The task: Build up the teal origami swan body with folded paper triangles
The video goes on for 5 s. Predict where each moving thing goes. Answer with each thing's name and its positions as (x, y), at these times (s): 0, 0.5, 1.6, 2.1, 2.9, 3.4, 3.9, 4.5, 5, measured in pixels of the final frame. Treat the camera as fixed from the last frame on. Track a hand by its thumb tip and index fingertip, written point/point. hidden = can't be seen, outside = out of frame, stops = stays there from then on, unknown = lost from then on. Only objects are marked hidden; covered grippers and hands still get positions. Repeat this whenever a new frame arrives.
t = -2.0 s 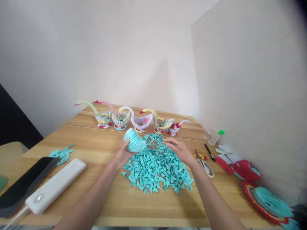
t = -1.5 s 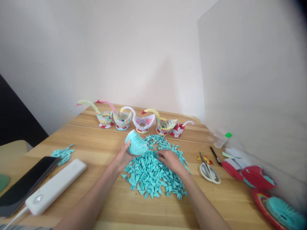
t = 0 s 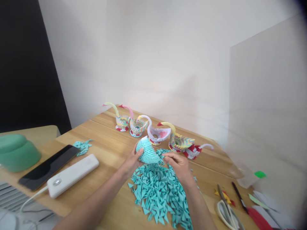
teal folded paper triangle: hidden hidden hidden hidden hidden hidden hidden (161, 174) (165, 169)
left hand: (143, 148)/(143, 140) (146, 149)/(142, 140) (147, 149)/(142, 140) (152, 158)/(143, 140) stops
right hand: (164, 157)/(162, 157) (164, 156)/(164, 157) (159, 157)/(157, 154) (159, 155)/(158, 157) (160, 158)/(158, 155) (162, 158)/(158, 156) (163, 173)/(161, 170) (162, 175)/(160, 175) (166, 171)/(164, 170)

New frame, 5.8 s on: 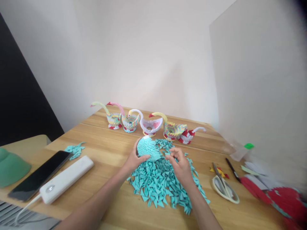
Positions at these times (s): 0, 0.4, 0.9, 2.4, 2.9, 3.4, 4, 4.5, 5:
teal origami swan body: (148, 149) (148, 148) (145, 146) (145, 145) (144, 145) (144, 145) (144, 145) (136, 140) (138, 141)
teal folded paper triangle: (167, 154) (168, 151) (160, 140) (157, 141) (157, 141) (157, 142) (157, 142) hidden hidden
left hand: (149, 155)/(141, 138) (150, 156)/(140, 137) (145, 149)/(138, 135) (141, 145)/(137, 135) (138, 142)/(137, 136) (139, 142)/(136, 135) (142, 145)/(136, 135) (133, 139)/(130, 133) (135, 140)/(131, 134)
right hand: (167, 154)/(168, 152) (167, 151)/(166, 148) (161, 140)/(158, 139) (158, 141)/(158, 143) (159, 141)/(158, 142) (159, 141)/(159, 143) (158, 141)/(158, 142) (161, 150)/(157, 150) (158, 151)/(159, 152)

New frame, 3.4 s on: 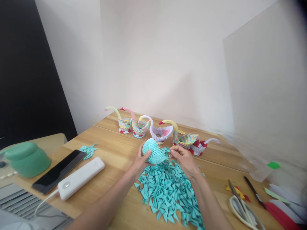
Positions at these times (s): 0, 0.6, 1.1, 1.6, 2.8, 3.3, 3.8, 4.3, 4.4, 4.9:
teal origami swan body: (154, 152) (155, 153) (147, 146) (148, 148) (149, 149) (149, 149) (151, 149) (151, 148) (152, 149) (155, 151)
teal folded paper triangle: hidden hidden hidden (167, 158) (172, 149) (169, 150) (171, 148) (171, 149) (171, 149) (170, 152)
left hand: (150, 149)/(146, 142) (153, 152)/(147, 141) (145, 145)/(141, 139) (146, 146)/(142, 140) (145, 146)/(145, 142) (142, 143)/(152, 145) (150, 150)/(147, 143) (153, 153)/(144, 140) (153, 154)/(144, 140) (157, 159)/(146, 141)
right hand: (171, 150)/(170, 152) (170, 150)/(170, 151) (171, 159)/(167, 159) (168, 160)/(168, 161) (173, 147)/(173, 149) (171, 149)/(171, 152) (173, 148)/(170, 149) (173, 147)/(172, 151) (173, 147)/(172, 151) (172, 150)/(169, 149)

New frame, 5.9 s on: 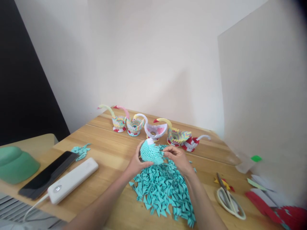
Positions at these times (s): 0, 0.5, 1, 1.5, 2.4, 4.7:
teal origami swan body: (151, 153) (152, 153) (152, 153) (151, 152) (144, 147) (136, 143)
left hand: (153, 163)/(144, 141) (153, 163)/(144, 141) (153, 163)/(144, 141) (152, 162)/(143, 140) (141, 147)/(137, 139) (134, 146)/(130, 137)
right hand: (163, 153)/(164, 152) (163, 152)/(163, 152) (163, 153)/(164, 153) (163, 152)/(163, 153) (159, 166)/(159, 168) unknown

